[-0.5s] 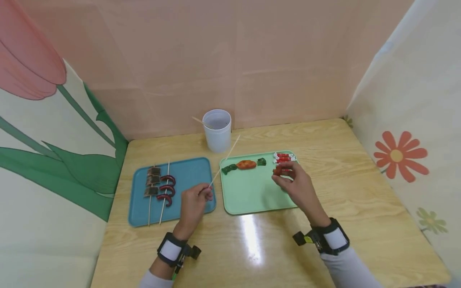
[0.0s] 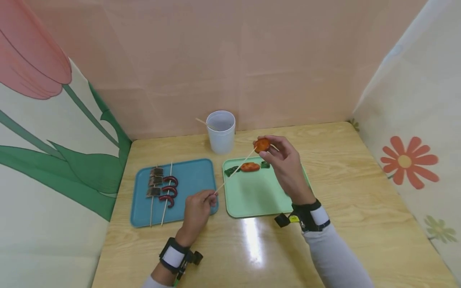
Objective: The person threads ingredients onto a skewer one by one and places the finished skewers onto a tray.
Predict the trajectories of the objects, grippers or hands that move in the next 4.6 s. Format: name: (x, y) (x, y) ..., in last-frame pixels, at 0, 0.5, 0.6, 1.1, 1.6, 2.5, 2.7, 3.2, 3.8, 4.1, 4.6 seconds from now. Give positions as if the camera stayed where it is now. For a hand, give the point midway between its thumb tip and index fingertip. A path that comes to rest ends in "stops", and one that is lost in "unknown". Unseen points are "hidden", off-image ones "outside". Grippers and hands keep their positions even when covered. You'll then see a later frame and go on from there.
wooden skewer: (236, 170) (233, 169) (234, 169) (236, 168) (237, 169) (235, 162) (224, 164) (216, 166) (219, 166) (229, 172) (229, 171)
round brown mushroom: (262, 145) (259, 144) (260, 143) (257, 149) (250, 156) (221, 179) (212, 181) (204, 184) (206, 184) (215, 188) (214, 188)
round brown mushroom: (292, 188) (292, 188) (292, 188) (292, 188) (292, 188) (292, 188) (291, 187) (289, 185) (273, 165) (260, 152) (255, 146)
left hand: (228, 194) (225, 192) (225, 193) (228, 192) (224, 191) (225, 185) (216, 188) (209, 191) (212, 192) (220, 194) (219, 195)
right hand: (275, 146) (271, 145) (272, 145) (268, 152) (261, 156) (257, 173) (288, 178) (298, 188) (283, 161) (276, 148) (269, 141)

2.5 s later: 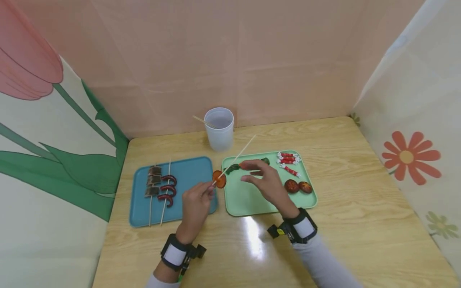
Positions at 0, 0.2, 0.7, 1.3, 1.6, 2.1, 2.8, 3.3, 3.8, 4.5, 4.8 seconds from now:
wooden skewer: (233, 161) (223, 163) (214, 166) (218, 165) (228, 171) stops
round brown mushroom: (219, 179) (210, 182) (202, 184) (205, 184) (214, 188) (213, 188) (212, 187) (210, 187) (210, 187) (212, 186) (209, 184)
round brown mushroom: (292, 186) (291, 185) (288, 183) (272, 163) (259, 151) (254, 145) (253, 144) (255, 144) (255, 145) (253, 147) (247, 152)
left hand: (224, 185) (215, 188) (208, 191) (210, 191) (219, 194) (218, 194) (217, 193) (216, 191) (214, 192) (216, 191) (212, 190)
right hand: (256, 172) (288, 177) (298, 186) (283, 159) (275, 146) (268, 140) (267, 139) (270, 139) (270, 139) (266, 142) (262, 148)

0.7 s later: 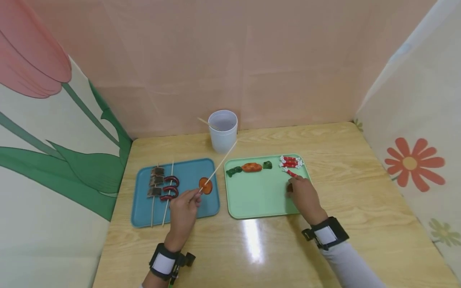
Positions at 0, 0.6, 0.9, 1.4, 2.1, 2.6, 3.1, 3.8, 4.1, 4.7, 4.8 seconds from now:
wooden skewer: (218, 167) (221, 167) (231, 172) (231, 172) (231, 171) (231, 171) (231, 171) (231, 171) (231, 170) (237, 167) (240, 162)
round brown mushroom: (205, 186) (208, 186) (217, 189) (215, 189) (215, 189) (213, 188) (213, 188) (215, 188) (212, 186) (219, 184) (223, 179)
round brown mushroom: (291, 186) (275, 166) (263, 153) (258, 147) (257, 147) (260, 147) (259, 147) (257, 150) (252, 154) (244, 161) (234, 169)
left hand: (211, 192) (213, 193) (221, 196) (220, 196) (220, 194) (218, 193) (217, 193) (219, 193) (215, 191) (221, 189) (225, 186)
right hand: (301, 189) (286, 162) (279, 149) (272, 142) (271, 142) (274, 142) (274, 142) (270, 145) (265, 150) (254, 156) (246, 164)

